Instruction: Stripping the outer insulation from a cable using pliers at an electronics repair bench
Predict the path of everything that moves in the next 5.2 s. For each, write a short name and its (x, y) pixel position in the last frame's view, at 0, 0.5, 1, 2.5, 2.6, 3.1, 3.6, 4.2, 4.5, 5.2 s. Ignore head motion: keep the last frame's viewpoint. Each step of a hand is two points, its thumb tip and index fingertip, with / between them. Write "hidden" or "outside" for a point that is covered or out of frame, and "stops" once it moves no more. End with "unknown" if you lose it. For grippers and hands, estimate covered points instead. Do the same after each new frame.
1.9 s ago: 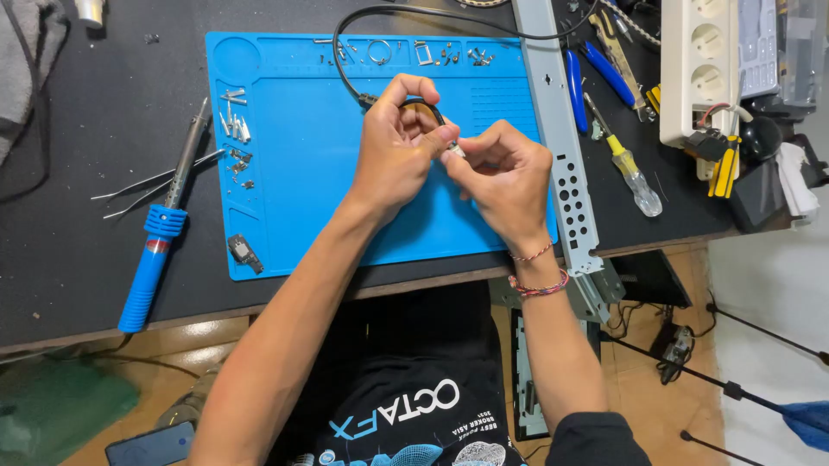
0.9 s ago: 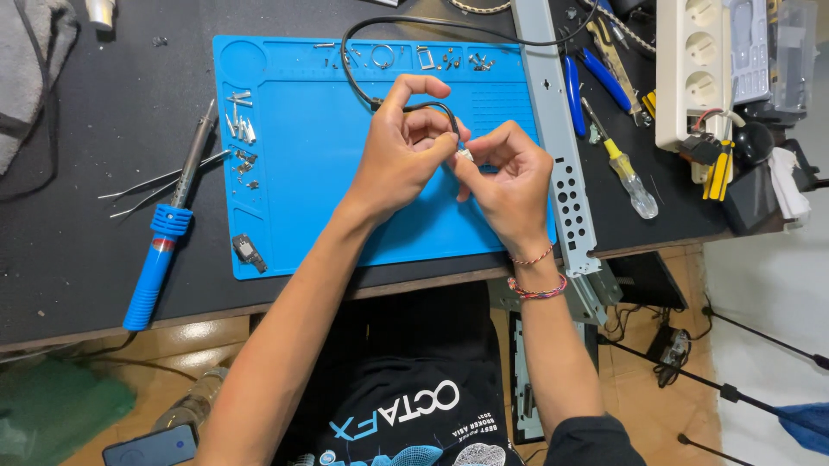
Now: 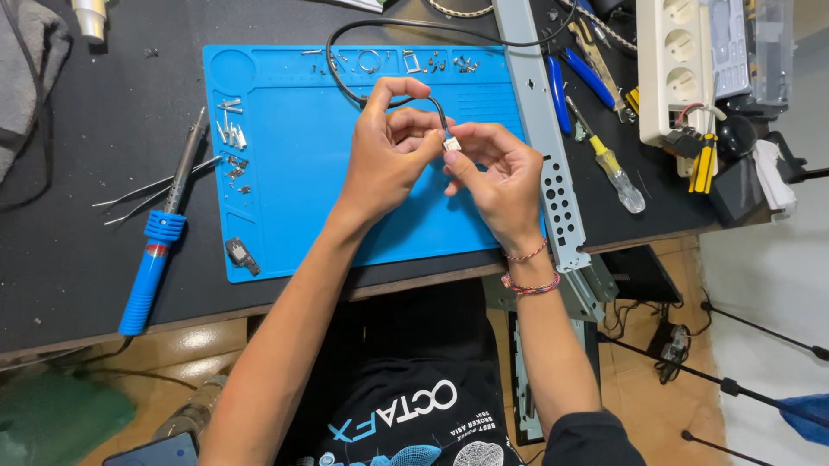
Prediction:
black power cable: (330, 41) (331, 39) (352, 29) (370, 32) (366, 31) (345, 37) (332, 36) (344, 32) (345, 17) (329, 42)
small white connector: (452, 145) (449, 142) (457, 143) hidden hidden (458, 138) (450, 136) (447, 144) (446, 143) (436, 150)
left hand: (440, 134)/(425, 103) (437, 130)/(435, 100) (442, 135)/(449, 98) (447, 139)/(444, 92) (449, 140)/(443, 92) (442, 136)/(425, 91) (438, 134)/(423, 89) (445, 128)/(421, 82) (447, 128)/(427, 88) (437, 119)/(419, 87)
right hand: (445, 154)/(449, 136) (443, 151)/(450, 135) (449, 148)/(456, 131) (466, 152)/(463, 140) (464, 153)/(461, 141) (458, 145)/(461, 130) (450, 141)/(449, 132) (449, 143)/(451, 139) (449, 142)/(451, 137) (426, 155)/(437, 136)

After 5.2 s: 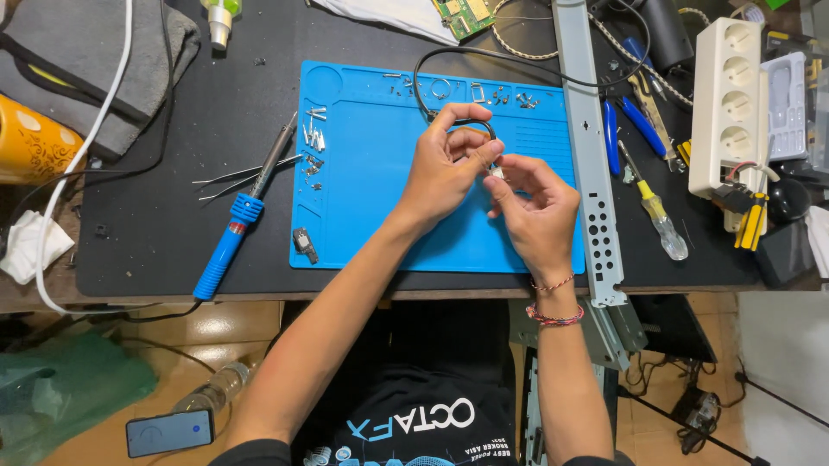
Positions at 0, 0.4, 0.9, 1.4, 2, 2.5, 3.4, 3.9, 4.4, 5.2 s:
black power cable: (417, 67) (422, 67) (428, 67) (430, 58) (423, 47) (422, 63) (422, 66) (424, 67) stops
small white connector: (496, 172) (503, 172) (514, 168) (518, 168) (518, 162) (514, 164) hidden hidden hidden hidden
left hand: (501, 145)/(488, 115) (506, 146)/(491, 118) (516, 152)/(496, 137) (510, 143)/(485, 138) (505, 148)/(485, 140) (500, 160)/(499, 121) (500, 163)/(492, 116) (502, 172)/(493, 119) (504, 172)/(503, 132) (501, 168)/(506, 130)
right hand: (486, 175)/(499, 159) (497, 172)/(507, 163) (507, 169)/(517, 162) (509, 166)/(521, 158) (509, 163)/(523, 147) (506, 165)/(517, 144) (509, 165)/(510, 158) (509, 173)/(507, 171) stops

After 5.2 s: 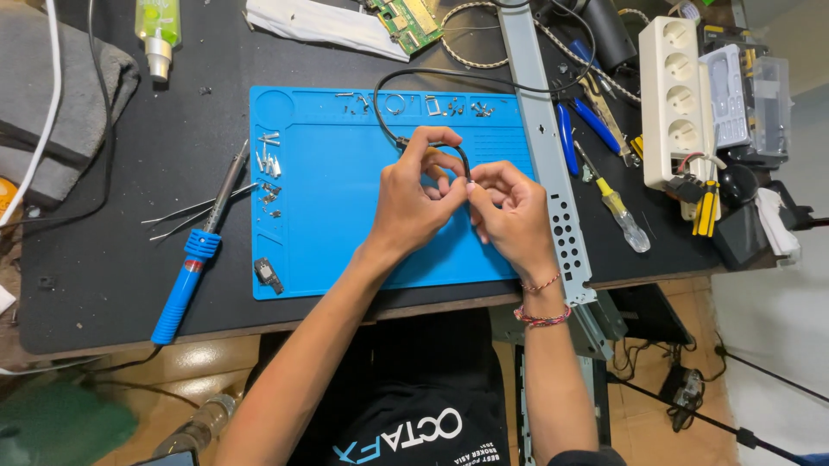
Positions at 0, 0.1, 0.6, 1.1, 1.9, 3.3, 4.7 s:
black power cable: (377, 88) (377, 87) (391, 81) (409, 84) (413, 92) (417, 69) (405, 69)
blue-handled cutting pliers: (578, 115) (578, 115) (578, 115) (578, 115) (586, 105) (518, 135) (530, 148)
small white connector: hidden hidden hidden (497, 185) hidden (481, 101) (501, 151)
left hand: (459, 183)/(458, 146) (459, 179)/(459, 142) (477, 166)/(484, 165) (481, 176)/(499, 164) (440, 187)/(488, 173) (468, 116)/(490, 124) (489, 159)/(494, 154)
right hand: (470, 188)/(469, 183) (471, 185)/(469, 181) (490, 180)/(487, 172) (582, 142)/(590, 139) (585, 129)/(589, 134) (524, 144)/(517, 137) (510, 140)/(497, 147)

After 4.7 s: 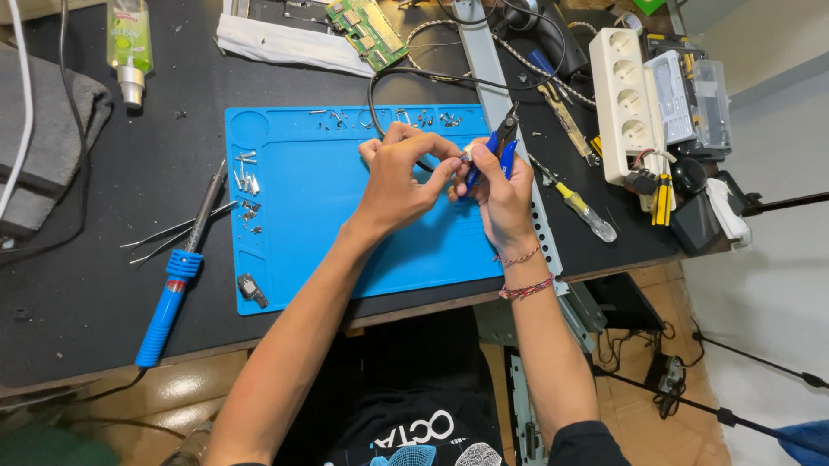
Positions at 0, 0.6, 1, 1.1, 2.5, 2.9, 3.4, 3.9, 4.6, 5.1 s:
black power cable: (372, 83) (363, 78) (361, 78) (359, 78) (344, 73) stops
blue-handled cutting pliers: (495, 150) (486, 149) (489, 154) (481, 162) (443, 151) (443, 152) (443, 149) (445, 150) stops
small white connector: (468, 154) (460, 152) (460, 141) (456, 131) (445, 106) (443, 104) (441, 104) (440, 105) (443, 97) (482, 47)
left hand: (457, 162)/(461, 158) (453, 156)/(452, 158) (448, 146)/(449, 148) (446, 136)/(445, 137) (427, 117)/(426, 114) (425, 118)/(426, 113) (426, 114)/(427, 113) (426, 118)/(427, 113) (424, 119)/(421, 112) (419, 115)/(419, 112)
right hand: (475, 144)/(464, 151) (469, 146)/(458, 154) (479, 150)/(461, 145) (471, 159)/(451, 150) (431, 158)/(426, 176) (429, 156)/(423, 176) (430, 150)/(428, 177) (428, 152)/(427, 174) (433, 147)/(428, 174) (439, 144)/(416, 156)

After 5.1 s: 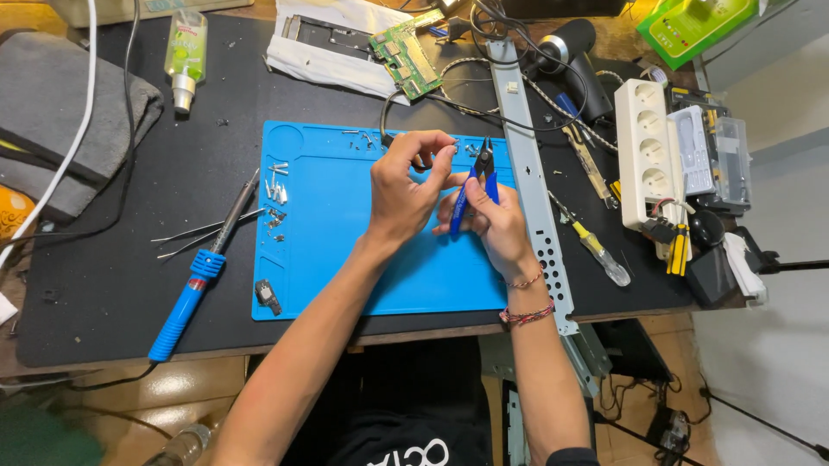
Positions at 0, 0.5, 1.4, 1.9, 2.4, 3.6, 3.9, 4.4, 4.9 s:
black power cable: (385, 107) (388, 106) (401, 112) (397, 113) (399, 116) (410, 126) (419, 115) (431, 107) (433, 104)
blue-handled cutting pliers: (478, 181) (498, 173) (510, 173) (512, 172) (509, 173) (527, 174) (521, 177) (493, 180) (496, 182)
left hand: (451, 146)/(451, 144) (452, 156)/(456, 148) (477, 178)/(479, 174) (473, 188)/(478, 171) (473, 182)/(470, 184) (436, 166)/(432, 175) (465, 178)/(466, 174) (462, 160)/(456, 167) (444, 152)/(448, 162)
right hand: (466, 175)/(442, 183) (482, 176)/(462, 164) (479, 174)/(475, 169) (479, 174)/(476, 172) (474, 176)/(471, 172) (495, 166)/(500, 162) (489, 173)/(492, 170) (461, 180)/(463, 178) (464, 179)/(464, 178)

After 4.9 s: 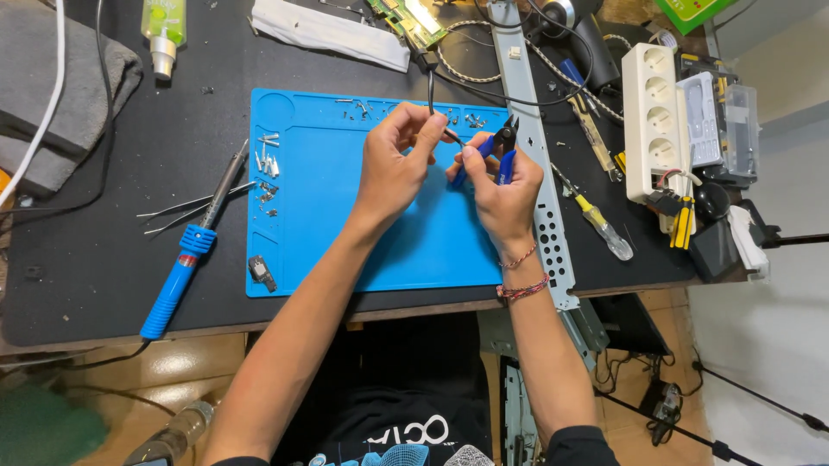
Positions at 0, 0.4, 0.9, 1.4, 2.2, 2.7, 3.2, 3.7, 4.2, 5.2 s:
black power cable: (430, 65) (433, 68) (420, 66) (429, 67) (429, 42) (435, 37) (453, 46) (453, 50) (452, 51) (444, 50)
blue-handled cutting pliers: (497, 150) (487, 155) (492, 150) (484, 154) (459, 163) (450, 162) (459, 174) (464, 175) (456, 181) (450, 186)
left hand: (442, 117)/(446, 128) (435, 113)/(438, 127) (436, 115)/(436, 125) (434, 115)/(443, 120) (424, 108)/(428, 70) (421, 104)/(429, 68) (433, 116)/(434, 75) (435, 119)/(436, 82) stops
right hand: (463, 147)/(463, 146) (451, 158)/(451, 158) (465, 150)/(458, 148) (452, 155)/(448, 156) (454, 161)/(430, 170) (439, 158)/(427, 183) (443, 172)/(443, 199) (451, 172)/(452, 200) (440, 171)/(440, 202) (436, 167)/(432, 204)

